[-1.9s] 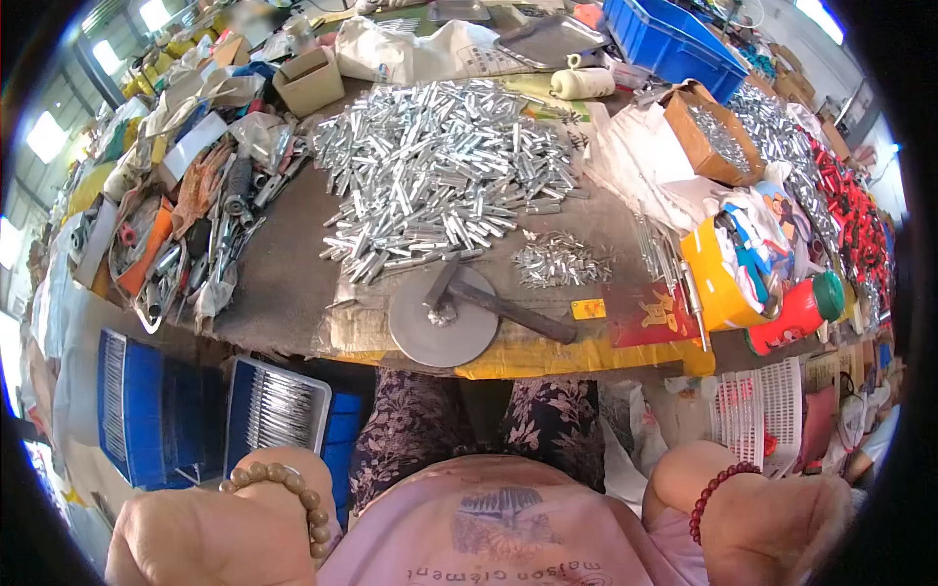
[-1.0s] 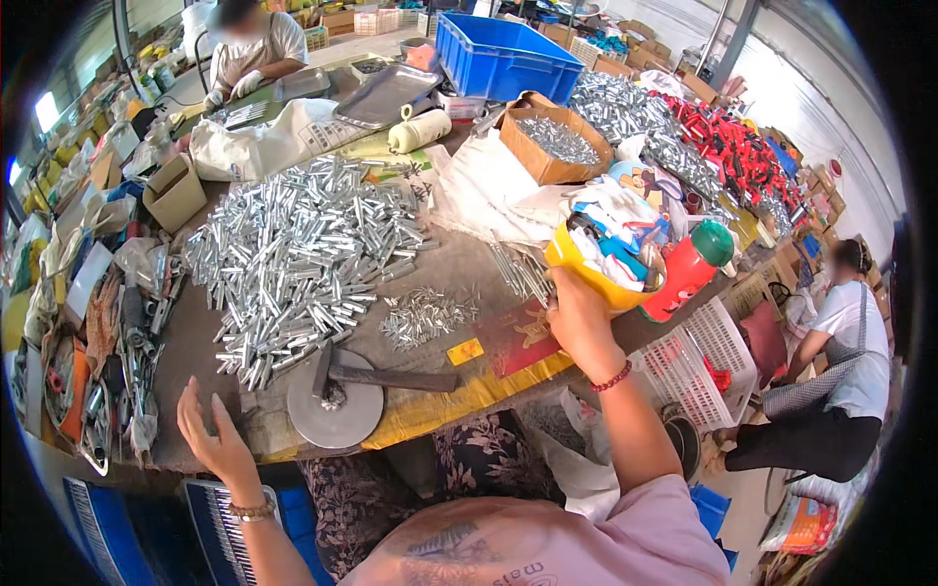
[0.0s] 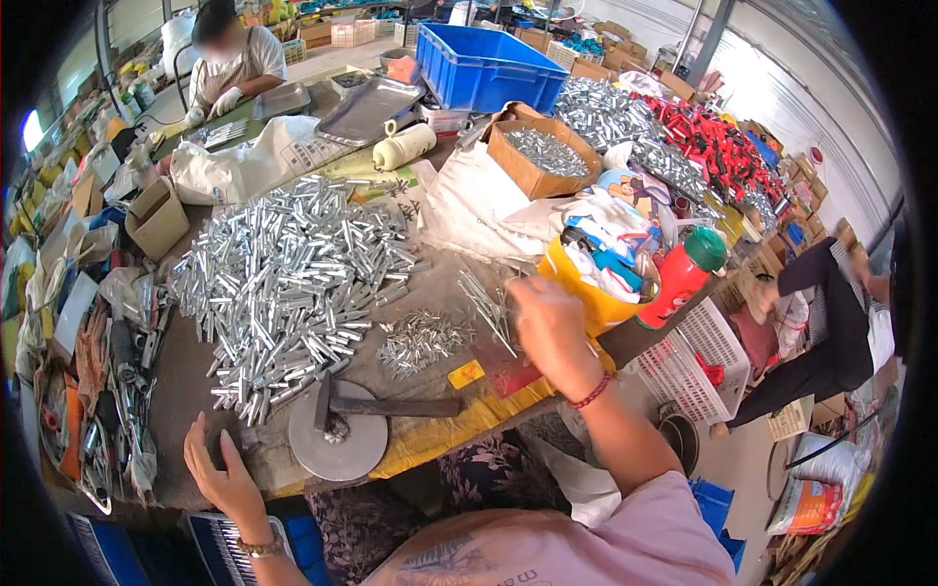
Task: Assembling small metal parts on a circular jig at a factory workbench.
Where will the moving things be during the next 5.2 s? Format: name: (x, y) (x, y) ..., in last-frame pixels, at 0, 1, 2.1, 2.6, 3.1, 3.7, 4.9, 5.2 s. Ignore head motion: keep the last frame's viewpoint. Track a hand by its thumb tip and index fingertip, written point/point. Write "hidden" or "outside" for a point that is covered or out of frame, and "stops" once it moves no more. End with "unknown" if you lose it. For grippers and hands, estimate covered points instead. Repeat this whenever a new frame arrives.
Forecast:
short silver metal sleeve: hidden hidden hidden hidden (271, 402) (315, 426) (363, 450) (365, 450)
left hand: (218, 440)/(199, 419) (223, 439)/(205, 418) (223, 437)/(205, 417) (222, 439)/(209, 423) (277, 414)/(264, 403) (317, 437)/(306, 430) (360, 460)/(351, 449) (360, 460)/(350, 449)
right hand: (524, 308)/(512, 294) (530, 294)/(522, 285) (509, 321)/(497, 287) (521, 311)/(518, 303) (433, 423)/(417, 419) (421, 435)/(408, 429) stops

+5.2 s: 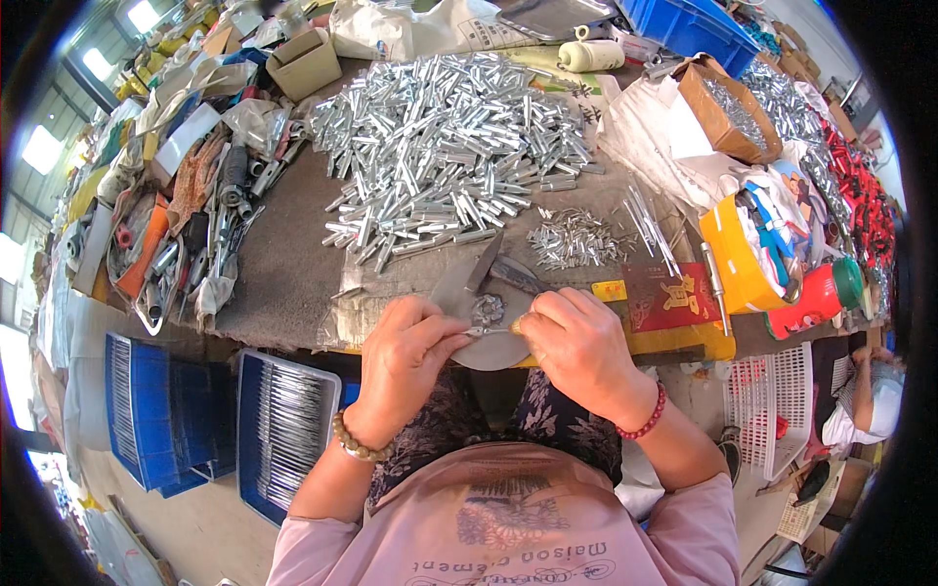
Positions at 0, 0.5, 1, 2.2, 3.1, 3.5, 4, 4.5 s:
thin metal rod: (500, 331) (490, 331) (525, 324) hidden (509, 330) (522, 327) hidden hidden
left hand: (463, 342)/(459, 326) (458, 345)/(456, 330) (460, 338)/(459, 326) (421, 313)/(423, 307) (456, 341)/(456, 326) (465, 337)/(465, 323) stops
right hand: (535, 341)/(528, 331) (517, 351)/(516, 344) (668, 252)/(664, 244) (608, 236)/(606, 234) (636, 231)/(627, 221) (599, 252)/(603, 242) (509, 323)/(505, 313) (506, 330)/(503, 325)

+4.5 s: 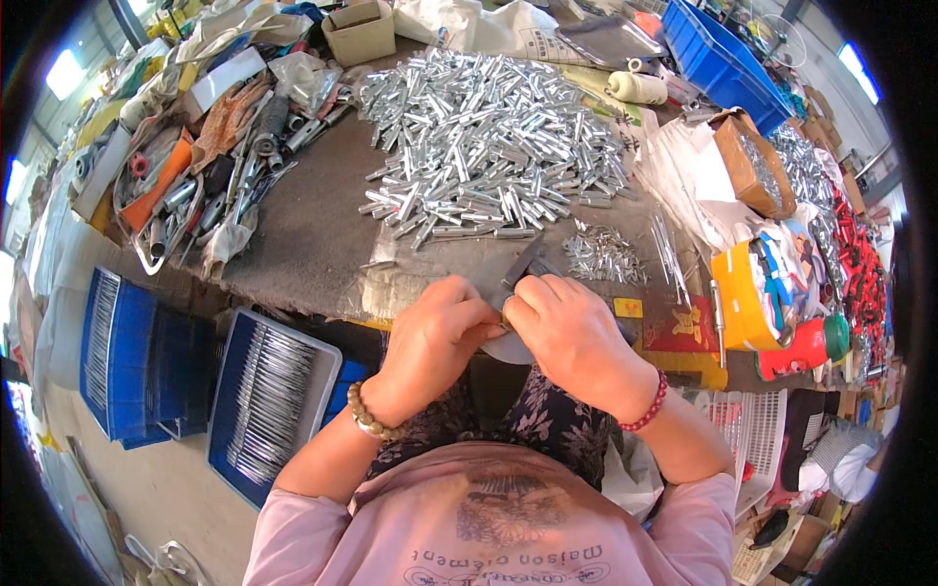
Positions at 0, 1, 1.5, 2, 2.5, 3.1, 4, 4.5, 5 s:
hammer with dark handle: (532, 267) (556, 315) (554, 303) stops
short silver metal sleeve: (503, 326) (502, 327) (495, 329) (492, 339) (473, 333) (258, 380) hidden hidden hidden
thin metal rod: hidden (531, 328) (529, 335) (512, 372) (487, 382) (275, 394) hidden hidden hidden
short silver metal sleeve: hidden hidden hidden hidden hidden hidden hidden (412, 222) (469, 312)
left hand: (493, 331)/(490, 319) (486, 334)/(488, 318) (480, 336)/(485, 318) (479, 346)/(488, 322) (473, 360)/(455, 315) (270, 390)/(255, 380) (223, 352)/(223, 355) (412, 241)/(409, 217) (450, 320)/(459, 291)
right hand: (530, 328)/(529, 322) (586, 359)/(568, 316) (551, 368)/(557, 349) (524, 395)/(528, 375) (489, 416)/(486, 401) (493, 385)/(492, 355) (484, 405)/(471, 387) (538, 390)/(536, 367) (669, 292)/(682, 266)

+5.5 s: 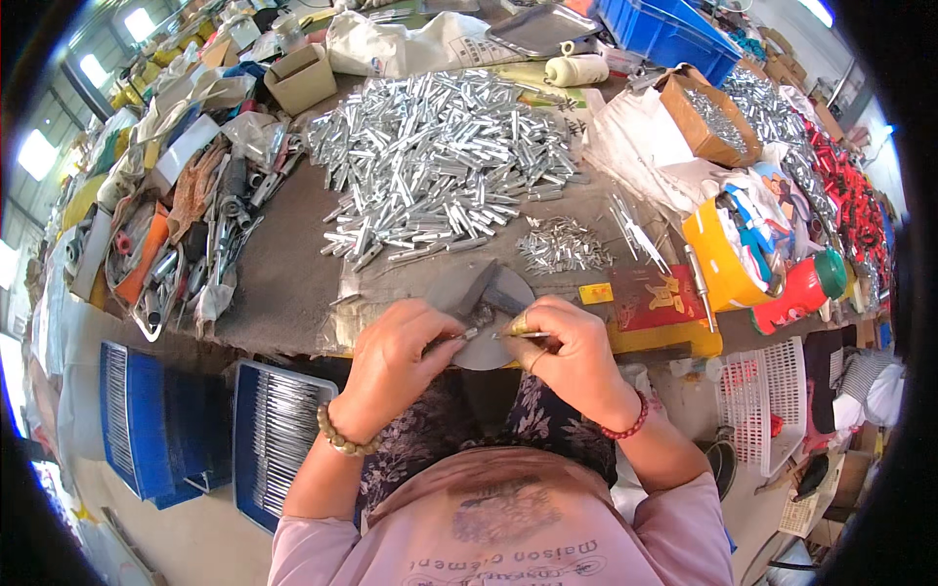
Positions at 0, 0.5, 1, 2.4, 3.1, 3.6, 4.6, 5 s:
hammer with dark handle: (501, 299) (501, 299) (501, 299) (501, 299) (501, 299) (501, 299) (512, 336) (508, 336)
thin metal rod: (520, 335) (486, 343) (487, 343) (505, 339) hidden hidden (492, 344) (484, 345)
right hand: (516, 341)/(518, 336) (516, 348)/(514, 342) (509, 347)/(504, 344) (543, 317)/(541, 306) (488, 354)/(491, 351) (475, 362)/(475, 358) (553, 369)/(518, 338) (536, 365)/(511, 325)

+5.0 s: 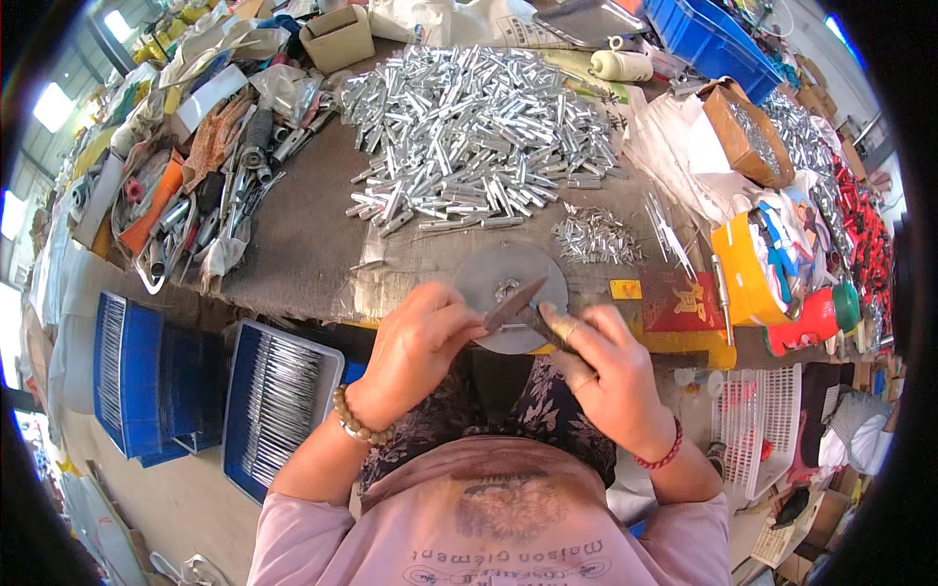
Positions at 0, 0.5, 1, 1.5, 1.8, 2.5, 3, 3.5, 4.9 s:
hammer with dark handle: (539, 321) (549, 280) stops
short silver metal sleeve: (482, 327) (488, 334) (473, 332) (278, 379) (262, 423) hidden hidden hidden hidden
thin metal rod: (510, 328) (514, 352) (488, 379) (296, 392) (282, 435) hidden hidden hidden hidden
short silver metal sleeve: hidden hidden hidden hidden hidden hidden hidden (438, 261) (482, 314)
left hand: (475, 333)/(477, 317) (471, 336)/(478, 315) (473, 358)/(453, 315) (292, 388)/(276, 379) (270, 427)/(257, 424) (249, 326)/(246, 325) (391, 206)/(388, 178) (434, 267)/(439, 246) (473, 323)/(472, 308)
right hand: (561, 354)/(545, 309) (537, 374)/(544, 363) (495, 414)/(488, 394) (509, 382)/(499, 359) (506, 378)/(497, 359) (501, 393)/(483, 376) (501, 408)/(488, 383) (657, 242)/(663, 219) (536, 330)/(531, 327)

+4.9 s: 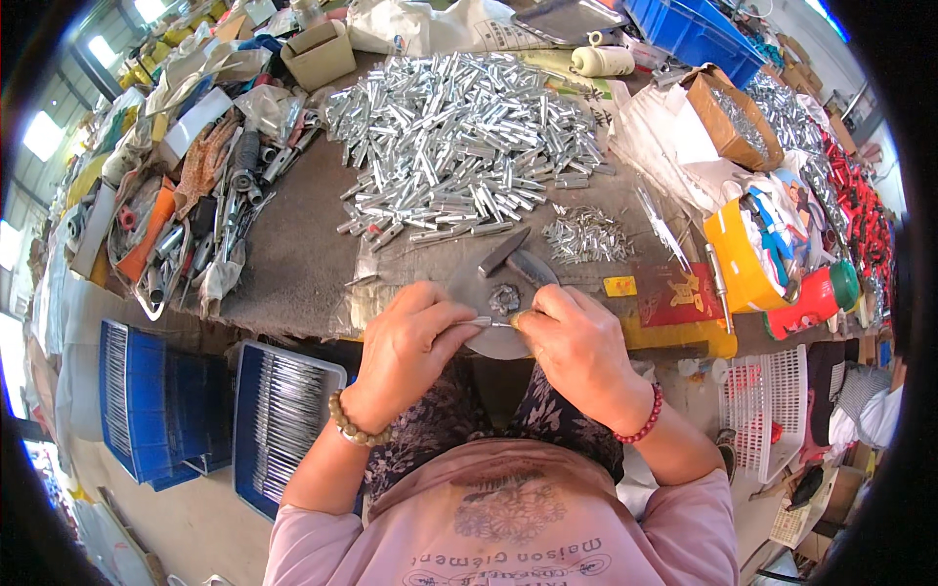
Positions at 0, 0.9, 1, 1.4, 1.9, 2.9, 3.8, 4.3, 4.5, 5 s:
hammer with dark handle: (528, 268) (528, 268) (528, 268) (528, 268) (528, 268) (528, 268) (535, 258) (528, 328) (553, 326) (540, 277)
right hand: (532, 333)/(527, 330) (527, 331)/(520, 329) (524, 333)/(518, 331) (604, 277)/(604, 267) (642, 250)/(645, 239) (505, 312)/(486, 279) (567, 304)/(554, 265) (561, 354)/(543, 319) (570, 357)/(545, 321) (557, 329)/(547, 304)

